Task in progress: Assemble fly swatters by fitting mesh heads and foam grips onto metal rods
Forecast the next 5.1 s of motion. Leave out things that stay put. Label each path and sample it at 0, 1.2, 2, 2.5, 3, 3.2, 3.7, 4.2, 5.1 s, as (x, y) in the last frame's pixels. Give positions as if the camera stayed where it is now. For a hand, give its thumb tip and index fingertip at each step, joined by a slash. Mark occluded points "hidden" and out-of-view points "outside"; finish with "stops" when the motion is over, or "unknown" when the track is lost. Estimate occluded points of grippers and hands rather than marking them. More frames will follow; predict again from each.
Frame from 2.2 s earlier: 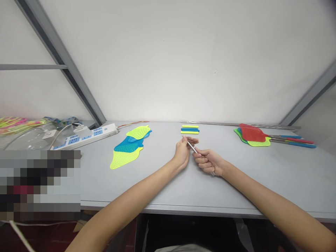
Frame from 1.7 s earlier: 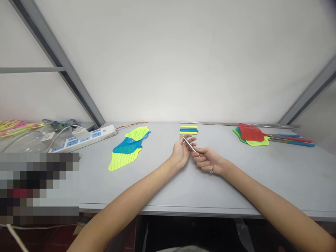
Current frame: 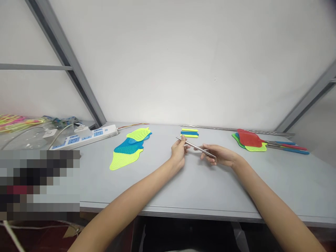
metal rod: (196, 147) (200, 139) (202, 136) (202, 138) (202, 139) (202, 139) (202, 139) (202, 141) (214, 142)
yellow mesh swatter head: (139, 133) (139, 133) (139, 133) (138, 133) (144, 132) (147, 131) (139, 125) (161, 124) (183, 150)
left hand: (185, 135)/(187, 139) (183, 134)/(186, 135) (187, 132)/(188, 136) (156, 132)/(152, 128) unknown
right hand: (205, 146)/(197, 149) (212, 138)/(209, 137) (219, 135)/(214, 133) (219, 137)/(215, 134) (218, 138)/(213, 136) (218, 138)/(214, 135) (218, 138)/(214, 136) (219, 137)/(215, 135) (228, 137)/(223, 137)

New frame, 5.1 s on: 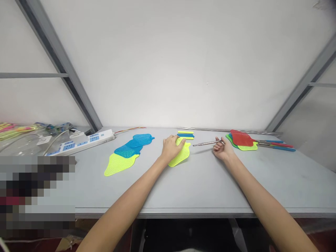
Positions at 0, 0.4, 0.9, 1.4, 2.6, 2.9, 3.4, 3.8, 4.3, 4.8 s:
yellow mesh swatter head: (178, 152) (181, 155) (182, 156) (179, 158) (177, 159) stops
right hand: (221, 137)/(217, 138) (222, 138)/(218, 138) (221, 138)/(217, 138) (221, 133)/(216, 134) (214, 136)/(208, 138) (214, 138)/(208, 138) (212, 140)/(206, 140) (211, 140)/(206, 140) (211, 136)/(205, 139) (210, 137)/(204, 141)

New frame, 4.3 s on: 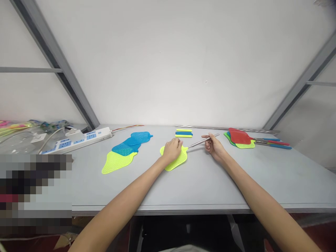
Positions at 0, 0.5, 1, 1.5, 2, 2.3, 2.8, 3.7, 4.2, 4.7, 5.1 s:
metal rod: (203, 141) (203, 141) (208, 141) (213, 140) (219, 142) (220, 146) stops
yellow mesh swatter head: (174, 157) (174, 156) (180, 152) (186, 146) (191, 152) (192, 154) (190, 154) (190, 156) (191, 156) (190, 153) (191, 152)
left hand: (183, 144)/(181, 142) (183, 143)/(181, 141) (181, 140)/(180, 138) (181, 135)/(187, 137) (192, 144)/(195, 143) (194, 147)/(196, 145) (192, 147)/(193, 147) (191, 150)/(193, 151) (192, 150)/(194, 150) (193, 146)/(192, 144) (195, 145)/(194, 143)
right hand: (210, 134)/(203, 137) (209, 135)/(202, 139) (214, 135)/(208, 138) (221, 133)/(216, 137) (230, 133)/(230, 134) (229, 136)/(233, 142) (227, 134)/(231, 142) (227, 134)/(230, 143) (228, 134)/(231, 144) (227, 135)/(231, 144) (231, 135)/(233, 144)

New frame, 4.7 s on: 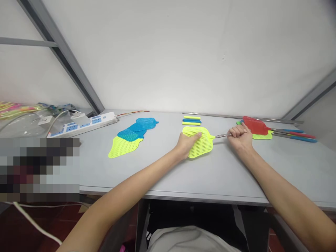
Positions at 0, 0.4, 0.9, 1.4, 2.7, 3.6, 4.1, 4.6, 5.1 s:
metal rod: (229, 135) (232, 135) (234, 131) (229, 131) (224, 139) (217, 141) (216, 143) (214, 140) (232, 135)
yellow mesh swatter head: (198, 141) (201, 140) (201, 134) (195, 135) (188, 142) (181, 143) (181, 143) (179, 142) (198, 127)
left hand: (203, 133)/(202, 131) (206, 133)/(204, 131) (198, 120)/(192, 114) (209, 148)/(211, 130) (195, 144)/(200, 146) (195, 143)/(196, 148) (198, 144)/(197, 149) (197, 140)/(196, 145) (194, 128)/(194, 128)
right hand: (242, 123)/(245, 133) (246, 123)/(248, 134) (252, 120)/(253, 128) (249, 118)/(249, 127) (243, 128)/(242, 139) (233, 133)/(234, 139) (229, 135)/(232, 140) (229, 133)/(232, 139) (244, 132)/(249, 136)

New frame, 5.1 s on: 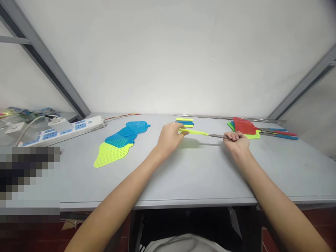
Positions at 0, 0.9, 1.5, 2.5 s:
metal rod: (224, 137) (223, 140) (223, 140) (206, 132)
yellow mesh swatter head: (190, 131) (192, 137) (195, 138) (174, 134)
left hand: (187, 132)/(186, 132) (197, 134)/(196, 133) (199, 137)/(197, 140) (172, 121)/(170, 122)
right hand: (235, 133)/(239, 137) (232, 135)/(237, 141) (233, 136)/(236, 142) (220, 130)/(217, 128)

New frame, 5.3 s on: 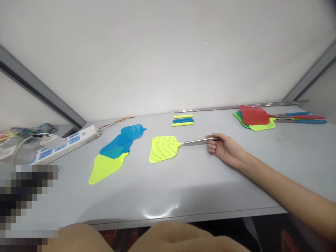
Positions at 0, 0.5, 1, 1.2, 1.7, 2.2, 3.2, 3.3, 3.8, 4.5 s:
metal rod: (200, 140) (199, 139) (198, 140) (192, 141) (187, 148) (184, 144) (174, 136) (172, 134) (176, 138) (177, 138)
yellow mesh swatter head: (164, 148) (163, 147) (161, 150) (151, 153) (138, 154) (139, 152) (129, 145) (127, 147) (133, 149) (134, 150)
yellow foam grip: (183, 124) (183, 124) (183, 124) (183, 124) (183, 124) (174, 130) (181, 119) (183, 118) (192, 117) (196, 117)
right hand: (213, 135)/(209, 136) (213, 134)/(208, 136) (211, 134)/(206, 136) (205, 135)/(198, 138) (196, 118)/(190, 120) (189, 123)/(182, 127) (195, 119)/(190, 117) (197, 117)/(192, 116) (200, 117)/(201, 115) (206, 111)/(204, 115)

